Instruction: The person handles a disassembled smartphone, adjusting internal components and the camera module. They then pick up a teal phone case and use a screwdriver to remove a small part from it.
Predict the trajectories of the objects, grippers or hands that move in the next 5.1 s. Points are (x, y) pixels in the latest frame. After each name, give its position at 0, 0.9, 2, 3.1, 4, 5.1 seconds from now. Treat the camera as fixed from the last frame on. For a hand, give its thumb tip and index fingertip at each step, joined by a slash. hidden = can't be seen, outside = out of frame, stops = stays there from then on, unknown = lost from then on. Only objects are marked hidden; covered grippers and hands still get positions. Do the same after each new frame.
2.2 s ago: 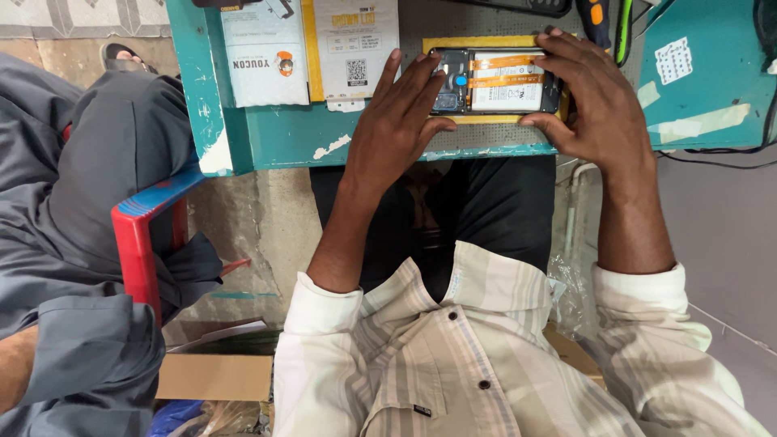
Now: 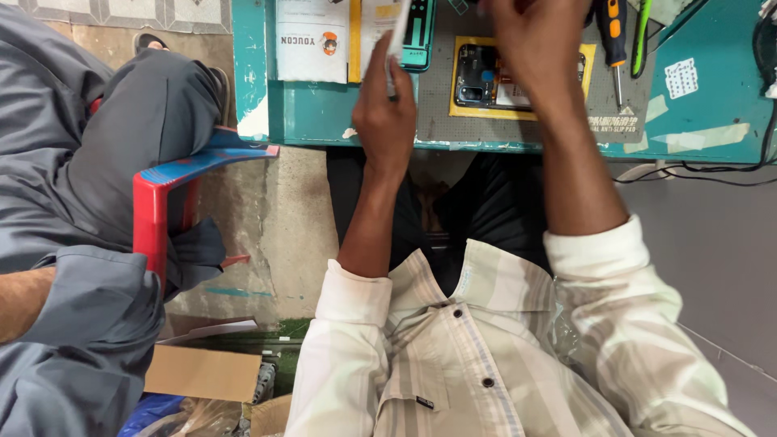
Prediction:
teal phone back cover: (416, 22) outside (578, 42) (554, 44) (515, 91) (458, 66)
white screen protector packet with QR code: (398, 27) outside outside stops
left hand: (398, 55)/(386, 28) (366, 65)/(363, 45) (420, 71)/(430, 33) (437, 78)/(439, 48) (485, 130)/(493, 80) (415, 71)/(485, 46)
right hand: outside outside (591, 86)/(609, 64) (566, 94)/(585, 64) (535, 114)/(542, 97) outside

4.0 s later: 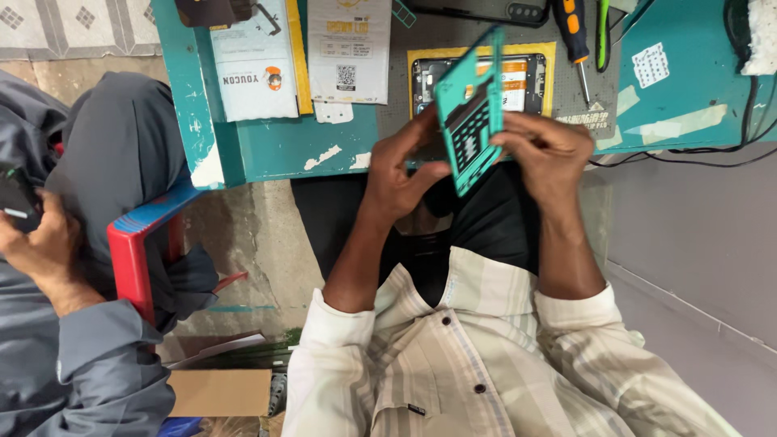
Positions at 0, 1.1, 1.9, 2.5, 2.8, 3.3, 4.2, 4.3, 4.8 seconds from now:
teal phone back cover: (471, 112) (405, 97) (402, 102) (402, 110) (403, 118) (395, 114) (395, 110) (389, 107) (397, 104)
green and black toothbrush: (602, 27) hidden (479, 194) (483, 192) (448, 201) (430, 186) (414, 156) (414, 167) (397, 148)
left hand: (441, 161)/(446, 103) (361, 107)/(432, 71) (365, 114)/(428, 71) (362, 128)/(431, 87) (362, 138)/(434, 93) (346, 131)/(431, 99) (346, 118)/(418, 75) (340, 113)/(412, 71) (354, 118)/(428, 85)
right hand: (497, 129)/(501, 112) outside (467, 196)/(463, 179) (479, 199)/(469, 185) (465, 216)/(445, 203) (447, 202)/(428, 186) (414, 176)/(412, 155) (413, 185)/(411, 165) (397, 154)/(398, 128)

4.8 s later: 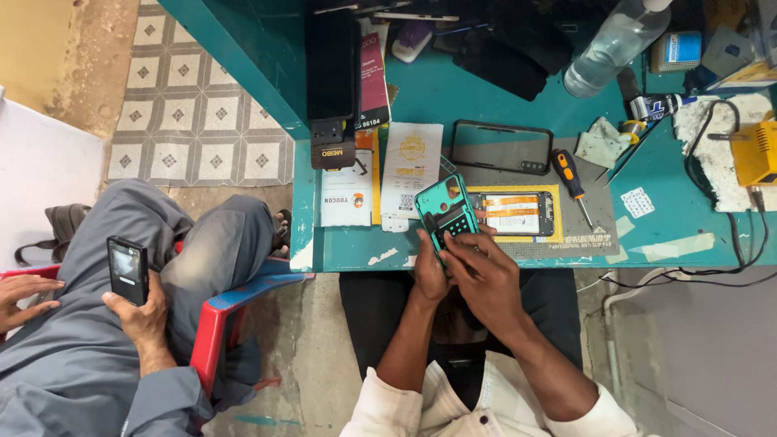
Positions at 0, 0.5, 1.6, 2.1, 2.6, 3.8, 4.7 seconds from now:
teal phone back cover: (447, 221) (456, 221) (458, 228) (460, 231) (461, 235) (478, 236) (474, 235)
green and black toothbrush: (446, 252) (452, 238) (511, 292) (539, 268) (525, 277) (487, 187) (548, 218)
left hand: (415, 229)/(469, 210) (428, 232)/(473, 210) (424, 238)/(477, 219) (425, 238)/(476, 220) (425, 240)/(480, 224) (440, 223)/(496, 227) (441, 229)/(494, 228)
right hand: (446, 257)/(447, 237) (453, 246)/(458, 227) (502, 299)/(483, 285) (519, 276)/(501, 269) (510, 286)/(494, 279) (541, 193)/(508, 185) (542, 223)/(535, 214)

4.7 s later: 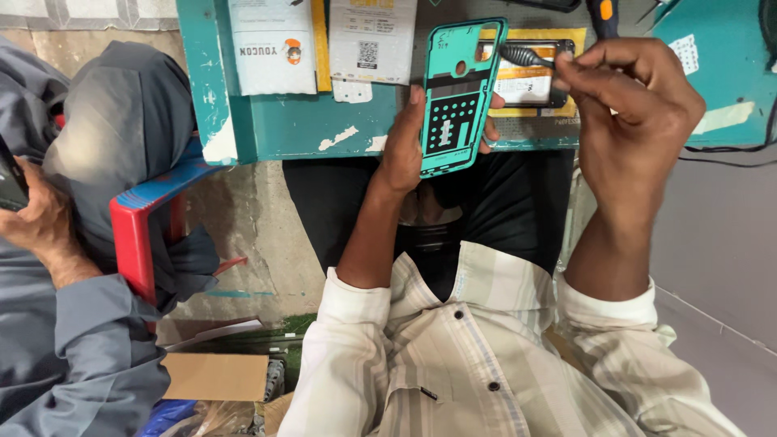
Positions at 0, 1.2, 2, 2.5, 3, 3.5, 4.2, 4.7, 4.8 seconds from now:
teal phone back cover: (459, 97) (462, 107) (461, 107) (471, 111) (467, 106) (464, 103) (456, 106) (449, 111) (431, 100)
green and black toothbrush: (575, 68) (564, 67) (618, 52) (614, 101) (563, 144) (558, 161) (530, 183) (504, 194) (498, 200)
left hand: (413, 88)/(487, 86) (410, 90)/(487, 92) (416, 94)/(490, 88) (432, 102)/(494, 89) (427, 105)/(484, 94) (419, 106)/(480, 79) (406, 110)/(481, 82) (399, 123)/(471, 92) (380, 108)/(461, 80)
right hand: (563, 76)/(559, 61) (527, 72)/(513, 71) (567, 49)/(558, 58) (582, 96)/(568, 94) (535, 142)/(527, 140) (522, 156)/(519, 157) (499, 184)/(492, 179) (490, 191)/(484, 187) (486, 202)/(481, 194)

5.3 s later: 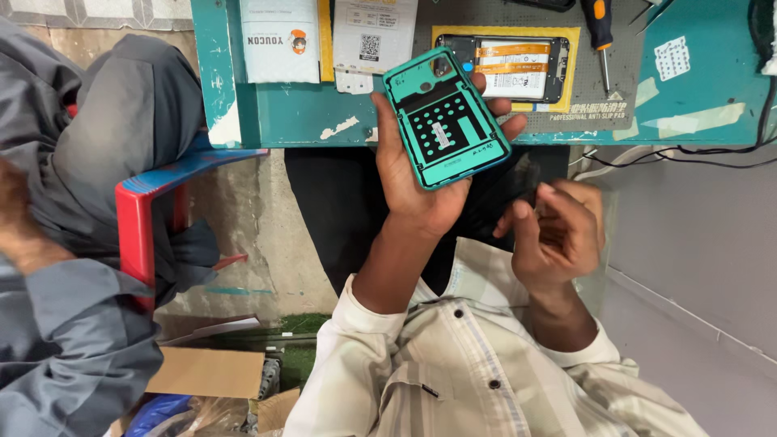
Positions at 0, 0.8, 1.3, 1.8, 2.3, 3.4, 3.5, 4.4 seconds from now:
teal phone back cover: (444, 118) (452, 140) (448, 138) (411, 122) (462, 138) (406, 131) (425, 129) (479, 129)
green and black toothbrush: (532, 197) (507, 200) (466, 215) (514, 217) (526, 217) (491, 221) (493, 215) (550, 185)
left hand: (369, 98)/(449, 70) (371, 124)/(459, 94) (369, 123)/(472, 99) (338, 147)/(433, 72) (384, 186)/(487, 92) (353, 187)/(405, 83) (367, 182)/(424, 82) (410, 142)/(495, 93)
right hand: (522, 202)/(545, 189) (501, 204)/(517, 211) (471, 225)/(477, 225) (521, 216)/(526, 210) (505, 224)/(482, 213) (472, 221)/(470, 215) (473, 219)/(474, 211) (526, 189)/(513, 186)

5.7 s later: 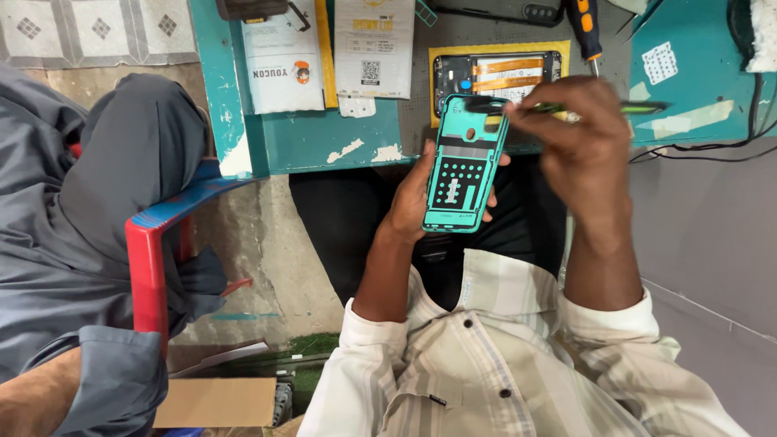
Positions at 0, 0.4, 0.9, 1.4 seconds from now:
green and black toothbrush: (566, 108) (547, 109) (543, 153) (467, 159)
left hand: (426, 141)/(489, 140) (427, 140)/(486, 140) (417, 142)/(475, 135) (424, 152)/(469, 149)
right hand: (533, 118)/(509, 109) (506, 122)/(491, 113) (524, 156)/(531, 119) (455, 172)/(462, 141)

